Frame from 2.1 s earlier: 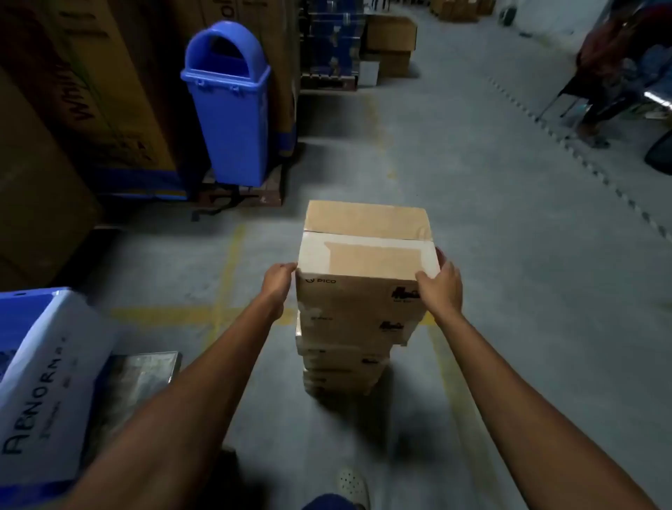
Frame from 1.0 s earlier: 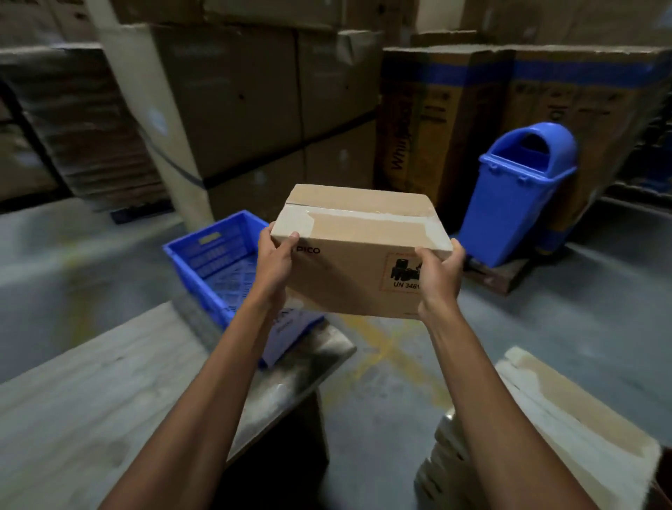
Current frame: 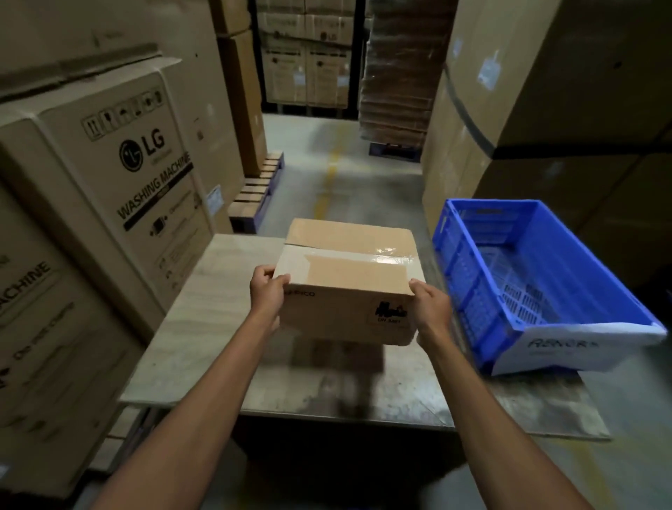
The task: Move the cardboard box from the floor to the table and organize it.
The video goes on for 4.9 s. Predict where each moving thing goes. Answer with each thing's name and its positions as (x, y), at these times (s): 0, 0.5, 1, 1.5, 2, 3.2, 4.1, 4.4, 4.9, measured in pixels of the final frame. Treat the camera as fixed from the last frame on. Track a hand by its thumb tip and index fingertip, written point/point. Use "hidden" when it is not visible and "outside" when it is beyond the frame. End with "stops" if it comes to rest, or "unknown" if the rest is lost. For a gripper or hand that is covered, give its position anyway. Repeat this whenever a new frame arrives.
taped brown PICO cardboard box: (346, 281) (361, 260) (335, 249) (322, 241) (322, 253) stops
left hand: (287, 278)/(281, 272) (297, 293)/(290, 285) (289, 289)/(281, 280) (313, 288)/(314, 284) (326, 278)/(323, 262) (319, 291)/(312, 266) (333, 271)/(332, 251) (328, 282)/(328, 264) (329, 295)/(333, 278)
right hand: (410, 284)/(402, 295) (381, 299)/(394, 291) (367, 297)/(380, 284) (340, 295)/(342, 286) (332, 285)/(338, 275) (330, 290)/(344, 271) (334, 279)/(349, 254) (337, 285)/(355, 264) (338, 293)/(353, 275)

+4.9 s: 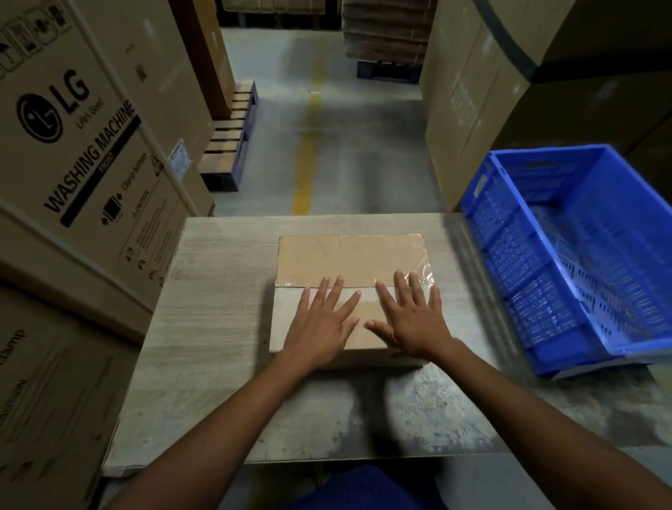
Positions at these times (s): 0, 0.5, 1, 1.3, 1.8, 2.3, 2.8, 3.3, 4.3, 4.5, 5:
taped brown PICO cardboard box: (354, 299) (353, 302) (357, 289) (355, 255) (353, 279) stops
left hand: (355, 318)/(356, 288) (329, 279)/(284, 255) (307, 250)/(261, 242) (248, 221)/(271, 230) (268, 271)/(270, 282) (336, 289)/(329, 268) (340, 264)/(336, 255) (336, 256)/(317, 229) (354, 304)/(338, 258) (354, 303)/(338, 261) (353, 292)/(330, 244)
right hand: (369, 319)/(381, 280) (379, 299)/(422, 261) (414, 247)/(437, 241) (436, 221)/(443, 228) (444, 279)/(436, 293) (350, 283)/(360, 259) (344, 270)/(352, 260) (366, 252)/(397, 224) (369, 286)/(362, 267) (351, 276)/(356, 264) (360, 283)/(361, 267)

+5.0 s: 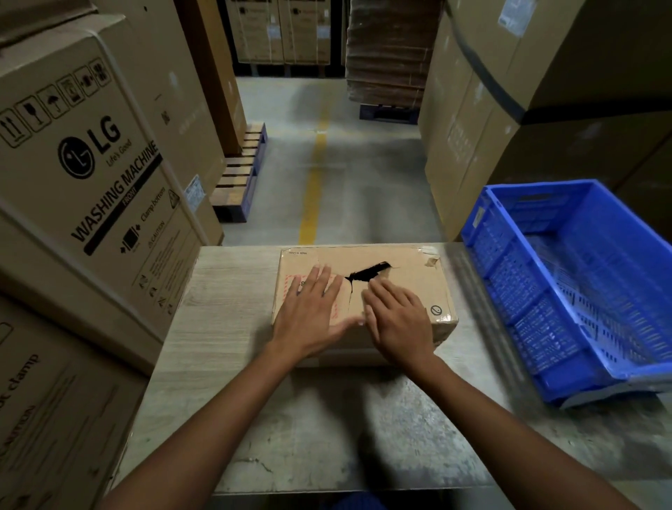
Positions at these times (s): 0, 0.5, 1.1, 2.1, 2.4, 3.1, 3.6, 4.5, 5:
taped brown PICO cardboard box: (361, 301) (361, 301) (361, 302) (351, 299) (351, 316) stops
left hand: (362, 315)/(339, 270) (351, 273)/(308, 245) (350, 275)/(305, 240) (296, 302)/(284, 312) (293, 336)/(283, 341) (324, 331)/(308, 318) (335, 323)/(323, 312) (338, 287)/(327, 270) (331, 286)/(322, 258)
right hand: (368, 307)/(368, 292) (382, 283)/(404, 272) (383, 268)/(422, 260) (398, 310)/(425, 310) (402, 336)/(434, 329) (375, 335)/(391, 314) (358, 328)/(359, 310) (342, 299)/(348, 274) (353, 293)/(361, 264)

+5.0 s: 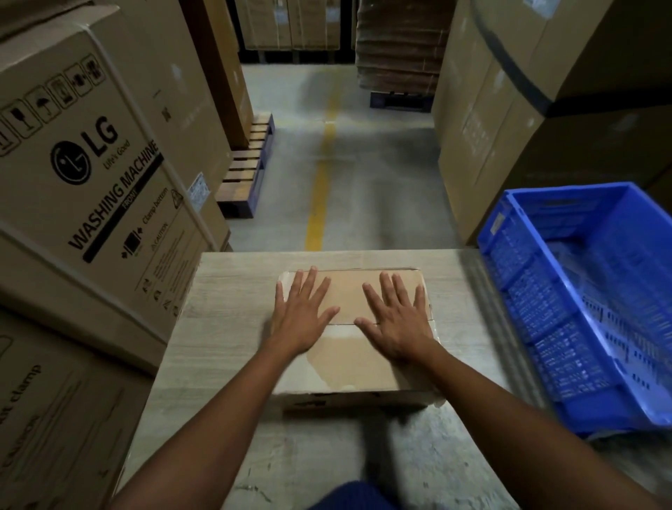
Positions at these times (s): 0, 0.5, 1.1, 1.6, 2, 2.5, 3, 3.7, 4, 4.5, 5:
taped brown PICO cardboard box: (355, 336) (355, 338) (360, 319) (357, 332) (354, 333) (354, 333) (354, 333) (356, 331) (354, 332) (353, 352) (356, 333)
left hand: (335, 305)/(326, 274) (320, 296)/(272, 280) (284, 259)/(270, 270) (279, 325)/(265, 321) (309, 350)/(305, 326) (329, 326)/(322, 298) (325, 309)/(312, 280) (308, 290)/(294, 263) (299, 275)/(285, 289) (285, 308)/(262, 288) (291, 356)/(277, 340)
right hand: (358, 314)/(368, 280) (368, 307)/(410, 280) (416, 271)/(442, 269) (418, 334)/(447, 333) (399, 345)/(404, 336) (350, 334)/(358, 318) (331, 320)/(339, 285) (391, 286)/(405, 275) (396, 281)/(414, 276) (408, 311)/(444, 283) (412, 357)/(427, 358)

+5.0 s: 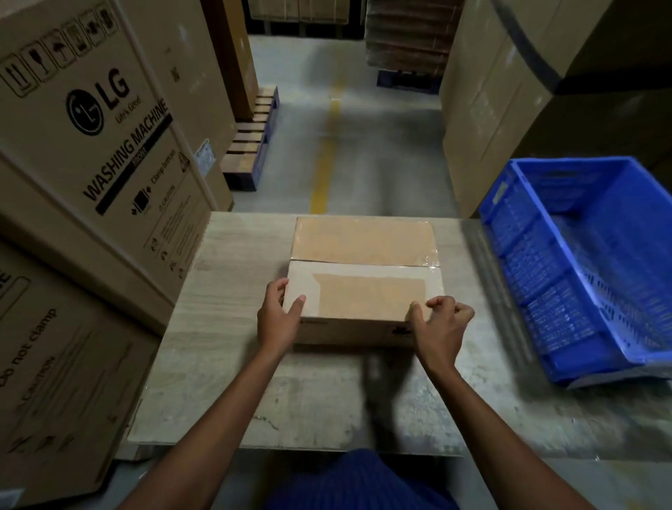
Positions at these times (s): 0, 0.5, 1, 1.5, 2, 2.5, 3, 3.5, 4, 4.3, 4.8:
taped brown PICO cardboard box: (363, 280) (365, 280) (365, 280) (365, 280) (366, 284) (372, 261) (340, 254) (371, 261) stops
left hand: (302, 298)/(289, 284) (342, 293)/(331, 276) (346, 285)/(345, 263) (332, 279)/(318, 255) (333, 277)/(317, 258) (321, 275)/(313, 262) (307, 221)/(317, 216) (351, 257)/(347, 230) (372, 256)/(362, 247) (371, 247)/(367, 228) (368, 195)/(360, 200)
right hand: (414, 303)/(428, 304) (372, 300)/(390, 281) (365, 291)/(365, 269) (379, 290)/(382, 271) (400, 283)/(435, 271) (403, 231)/(420, 219) (368, 249)/(390, 225) (392, 271)/(402, 254) (390, 261)/(395, 252) (386, 255)/(386, 243) (372, 228)/(386, 213)

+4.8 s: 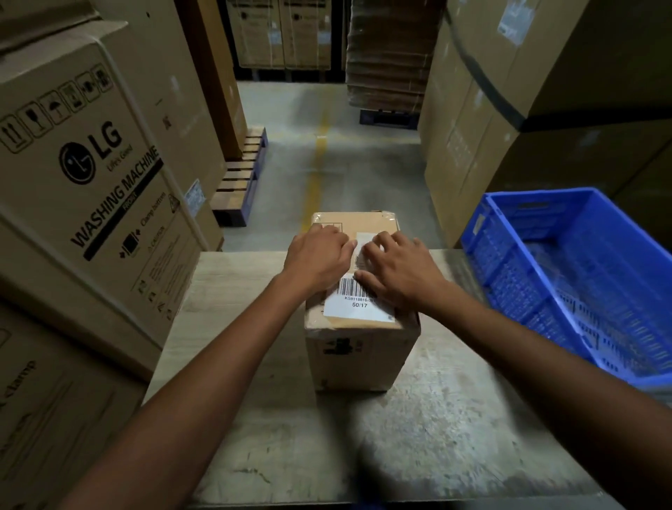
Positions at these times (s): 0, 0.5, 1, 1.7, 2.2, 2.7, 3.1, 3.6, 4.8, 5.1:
taped brown PICO cardboard box: (359, 300) (359, 299) (364, 309) (361, 337) (364, 324) (355, 306) (354, 309) (353, 307) (328, 296) (325, 286)
left hand: (351, 237)/(344, 240) (343, 248)/(332, 254) (281, 256)/(317, 264) (295, 281)/(313, 306) (301, 248)/(326, 264) (301, 283)/(332, 287) (327, 306)/(329, 287) (356, 291)/(350, 265) (295, 271)/(298, 269) (266, 254)/(262, 255)
right hand: (356, 269)/(370, 252) (365, 272)/(372, 261) (437, 261)/(407, 275) (429, 283)/(407, 297) (435, 261)/(390, 277) (426, 282)/(383, 288) (383, 314)/(376, 298) (361, 300)/(364, 284) (352, 251)/(365, 239) (362, 242)/(388, 226)

